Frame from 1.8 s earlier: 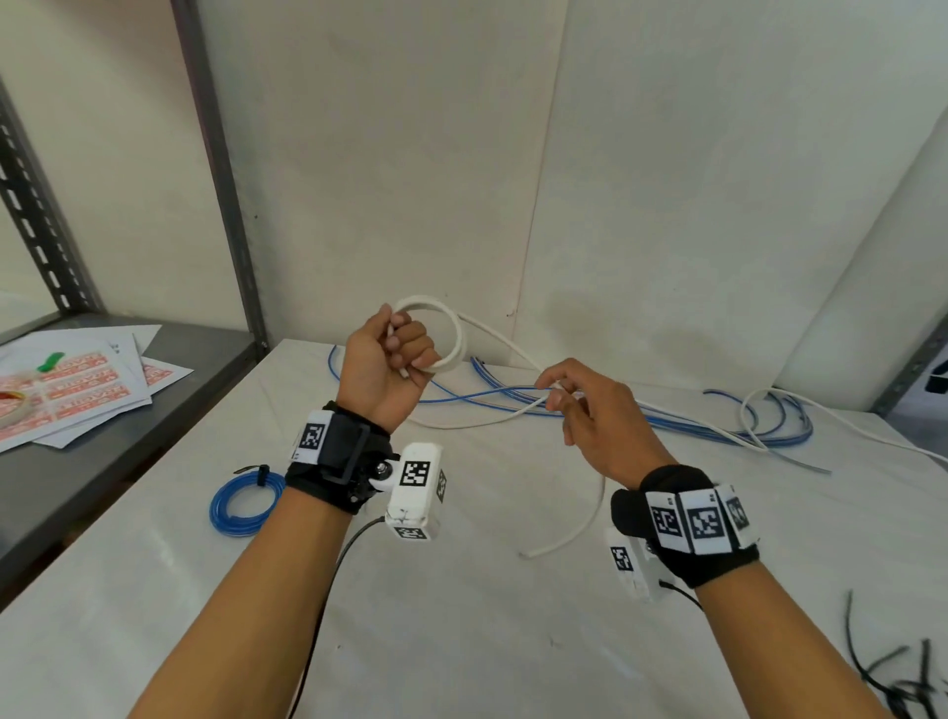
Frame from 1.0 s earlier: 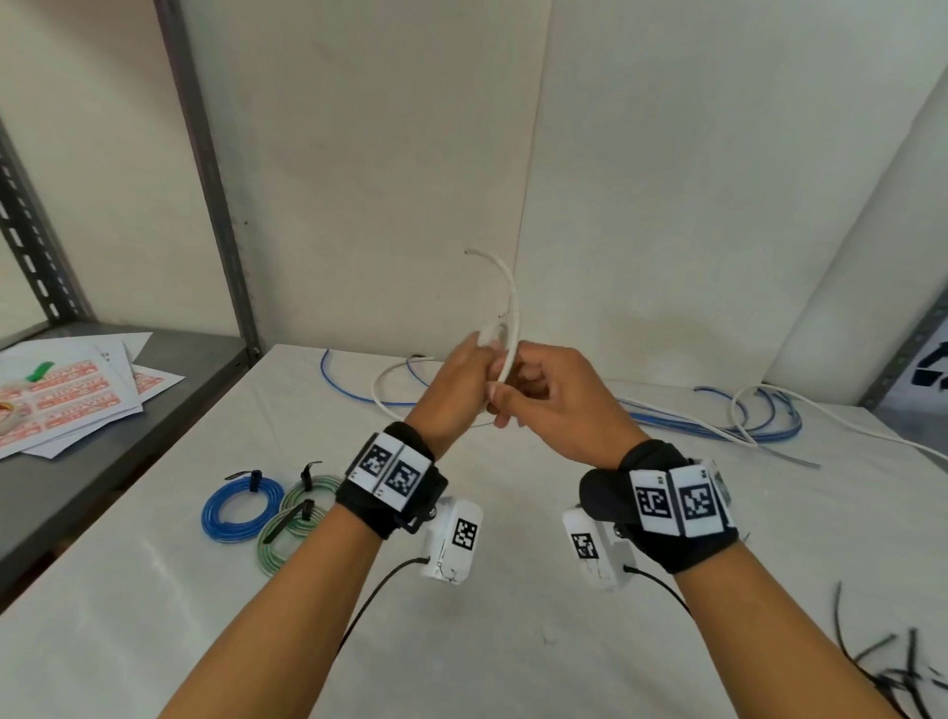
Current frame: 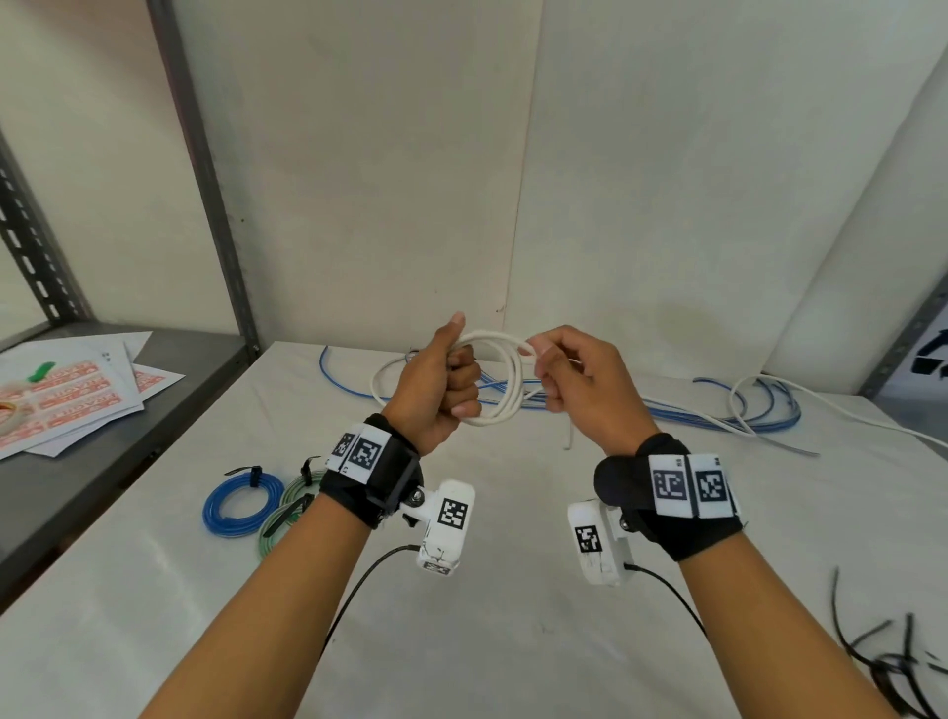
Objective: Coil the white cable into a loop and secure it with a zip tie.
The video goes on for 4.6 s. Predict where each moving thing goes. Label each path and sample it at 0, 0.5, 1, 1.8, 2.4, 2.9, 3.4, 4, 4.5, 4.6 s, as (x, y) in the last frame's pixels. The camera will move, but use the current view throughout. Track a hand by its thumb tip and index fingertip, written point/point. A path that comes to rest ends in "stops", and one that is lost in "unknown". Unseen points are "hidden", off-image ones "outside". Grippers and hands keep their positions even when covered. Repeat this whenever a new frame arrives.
white cable: (498, 378) (477, 361) (483, 353) (469, 352) (467, 355) (487, 359) (478, 363) (481, 373) (497, 385) (493, 389)
left hand: (458, 316)/(444, 364) (433, 324)/(425, 358) (440, 315)/(435, 351) (431, 313)/(431, 347) (428, 328)/(418, 349) (455, 313)/(447, 347) (442, 323)/(437, 358) (447, 326)/(444, 361) (475, 326)/(461, 368) (473, 330)/(459, 374)
right hand: (538, 344)/(525, 357) (523, 376)/(523, 362) (514, 369)/(523, 344) (517, 392)/(493, 377) (518, 398)/(506, 378) (511, 382)/(512, 379) (525, 400)/(497, 378) (492, 420)/(494, 383) (511, 378)/(523, 361) (508, 387)/(520, 374)

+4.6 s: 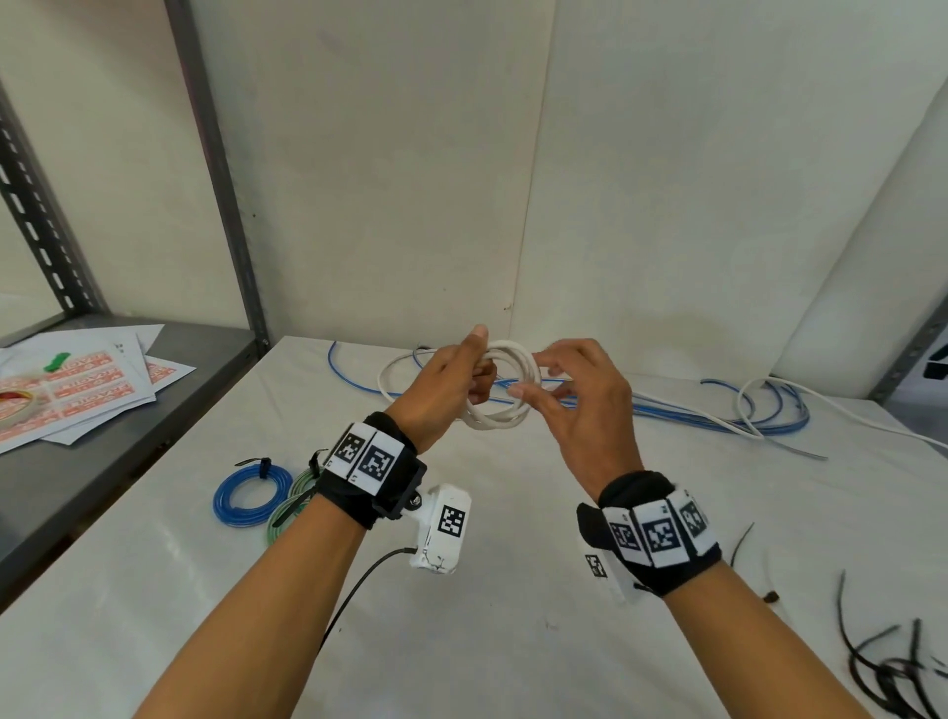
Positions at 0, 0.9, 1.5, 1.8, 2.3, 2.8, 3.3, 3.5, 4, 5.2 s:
white cable: (501, 385) (505, 385) (494, 384) (499, 392) (494, 401) (499, 426) (570, 415) (632, 412) (674, 512) (551, 457)
black zip tie: (738, 549) (738, 549) (738, 549) (738, 549) (738, 549) (738, 549) (738, 549) (738, 549) (783, 606) (593, 409)
left hand: (482, 327)/(468, 370) (474, 344)/(488, 369) (458, 350)/(480, 347) (446, 354)/(462, 334) (455, 352)/(474, 336) (473, 361)/(481, 362) (543, 344)/(558, 372) (599, 353)/(616, 361) (670, 433)/(670, 440) (548, 375)/(550, 412)
right hand: (516, 383)/(528, 371) (534, 375)/(529, 339) (535, 359)/(530, 356) (541, 351)/(521, 343) (525, 356)/(502, 357) (509, 394)/(500, 370) (585, 389)/(585, 365) (656, 394)/(657, 372) (709, 537)/(761, 539) (565, 390)/(563, 392)

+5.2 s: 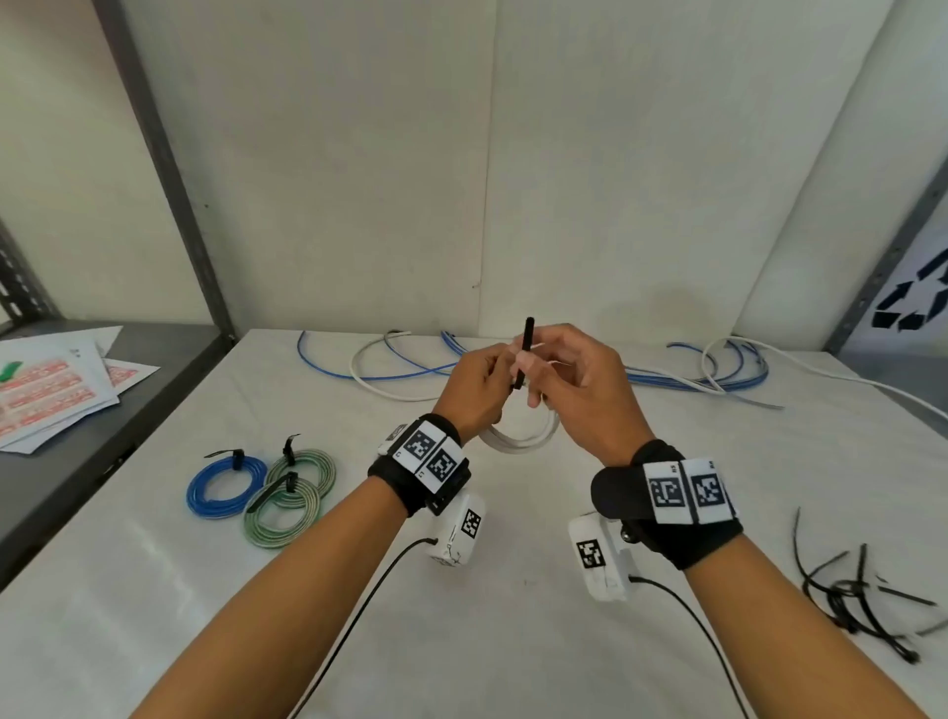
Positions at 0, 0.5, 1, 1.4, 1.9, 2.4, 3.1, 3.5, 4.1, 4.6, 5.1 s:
white cable: (520, 422) (506, 396) (499, 403) (503, 399) (508, 404) (518, 423) (503, 416) (492, 395) (530, 375) (540, 359) (553, 352)
black zip tie: (524, 351) (503, 366) (497, 375) (506, 377) (503, 366) (525, 342) (497, 331) (471, 315) (520, 326) (540, 310) (569, 308)
left hand: (512, 344)/(516, 380) (490, 325)/(501, 360) (486, 332)/(494, 365) (493, 344)/(489, 374) (496, 343)/(496, 375) (522, 357)/(510, 391) (504, 363)/(496, 390) (471, 340)/(470, 364) (482, 331)/(521, 370) (500, 355)/(528, 359) (513, 341)/(526, 354)
right hand: (526, 355)/(525, 358) (518, 356)/(515, 367) (503, 370)/(509, 377) (505, 355)/(508, 364) (517, 332)/(509, 332) (537, 328)/(530, 329) (531, 323)/(516, 337) (521, 330)/(503, 329) (579, 314)/(565, 334) (601, 317)/(579, 332) (613, 306)/(588, 314)

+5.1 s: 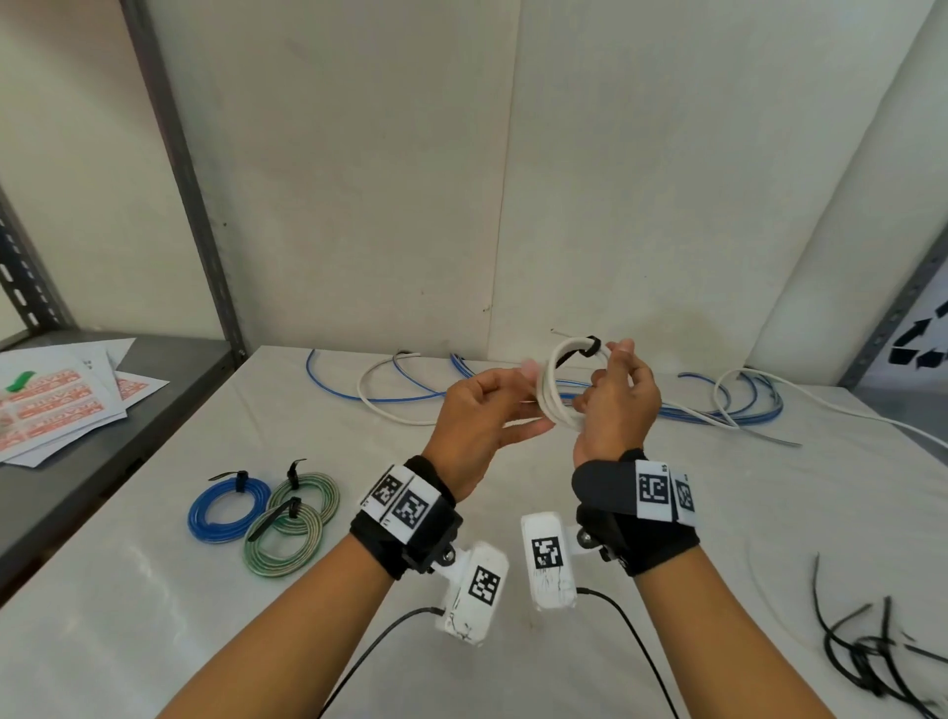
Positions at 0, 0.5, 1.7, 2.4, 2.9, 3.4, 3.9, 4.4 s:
white cable: (566, 385) (498, 398) (348, 504) (363, 529) stops
white cable: (696, 412) (696, 412) (696, 412) (696, 412) (696, 412) (552, 365) (617, 290) (628, 299)
black zip tie: (587, 348) (512, 374) (333, 466) hidden hidden (339, 484) hidden hidden
left hand: (526, 374)/(539, 387) (458, 394)/(464, 392) (337, 473)/(331, 474) (420, 395)/(418, 391) (460, 420)/(459, 411) (489, 308)/(475, 305) (458, 309)/(452, 341) (570, 349)/(562, 350)
right hand: (628, 342)/(602, 348) (532, 390)/(516, 396) (373, 485)/(378, 491) (435, 459)/(447, 460) (501, 435)/(502, 401) (528, 361)/(534, 372) (661, 292)/(643, 287) (613, 298)/(603, 304)

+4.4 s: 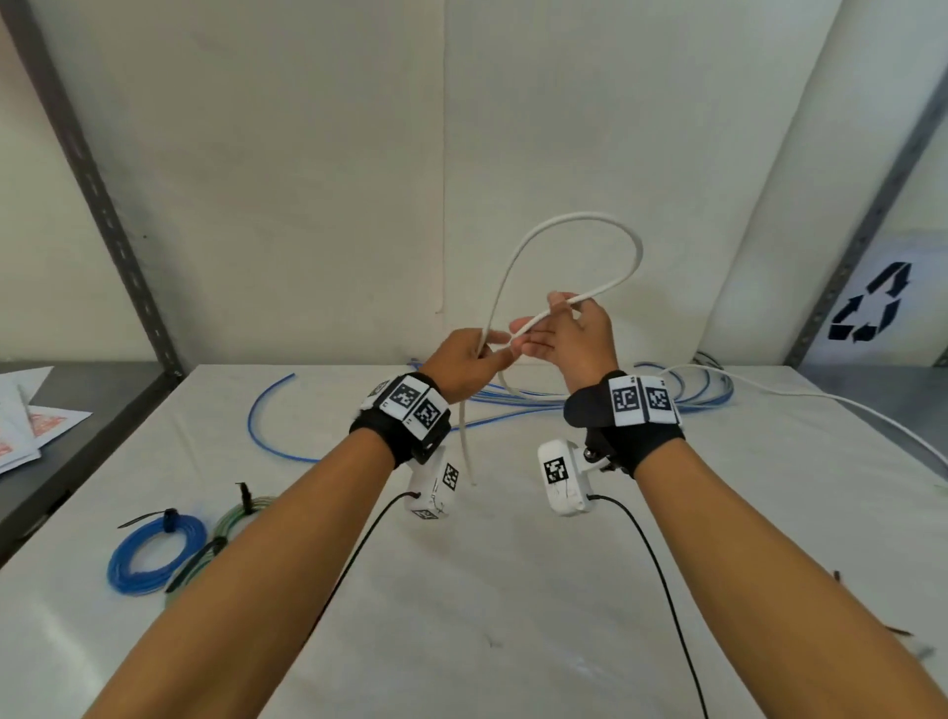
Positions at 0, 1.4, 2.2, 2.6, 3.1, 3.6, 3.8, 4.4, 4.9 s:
white cable: (570, 297) (575, 349) (536, 446) (508, 389) (487, 408) (496, 493) (512, 497) (514, 420) (467, 377)
left hand: (516, 350)/(510, 352) (459, 306)/(469, 333) (414, 292)/(406, 330) (382, 290)/(365, 338) (326, 295)/(315, 333) (322, 296)/(322, 318) (387, 334)/(394, 372) (419, 317)/(434, 361) (432, 333)/(419, 367)
right hand: (556, 296)/(547, 302) (656, 239)/(639, 239) (529, 348)/(538, 299) (533, 275)/(523, 298) (484, 334)/(477, 337) (455, 359)/(464, 371) (431, 352)/(445, 372) (467, 307)/(458, 340) (463, 311)/(465, 353)

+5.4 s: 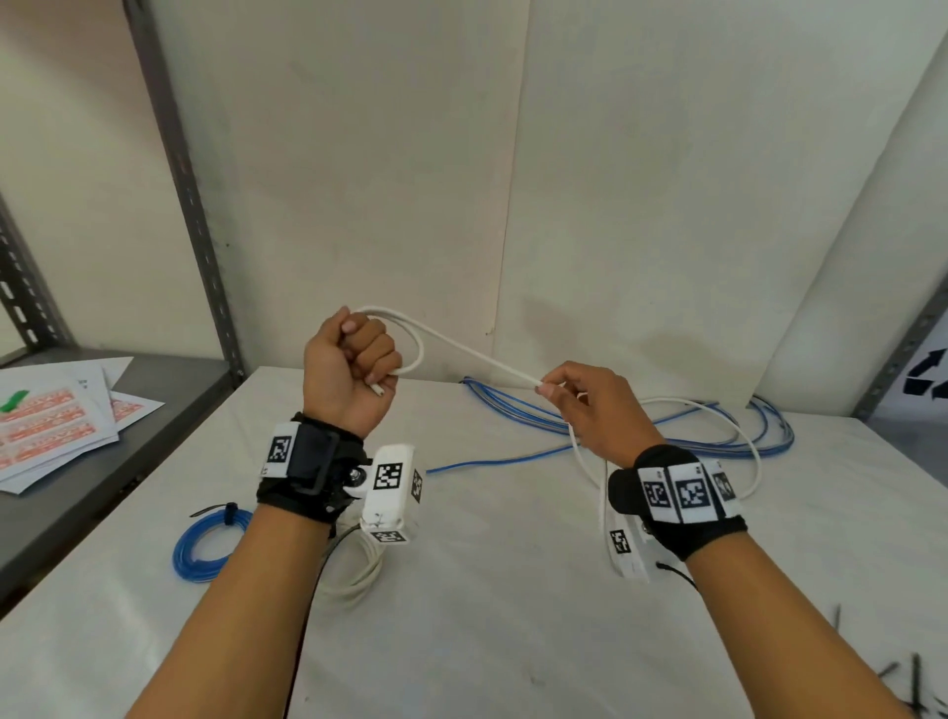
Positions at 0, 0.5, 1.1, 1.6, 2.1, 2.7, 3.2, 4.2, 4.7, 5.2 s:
white cable: (575, 442) (516, 417) (559, 430) (521, 361) (455, 380) (504, 414) (484, 395) (431, 295) (504, 363) (508, 396)
left hand: (358, 312)/(351, 333) (410, 308)/(439, 338) (499, 359)/(468, 395) (357, 313)/(347, 340) (413, 306)/(449, 350) (487, 353)/(461, 391) (463, 329)/(445, 373) (315, 287)/(334, 326) (501, 332)/(491, 391) (498, 334)/(471, 377)
right hand: (543, 383)/(542, 395) (529, 412)/(522, 424) (528, 368)/(535, 384) (551, 379)/(546, 381) (452, 385)/(477, 408) (485, 336)/(507, 354) (491, 331)/(496, 362) (542, 366)/(544, 386) (523, 325)/(528, 371) (524, 323)/(530, 349)

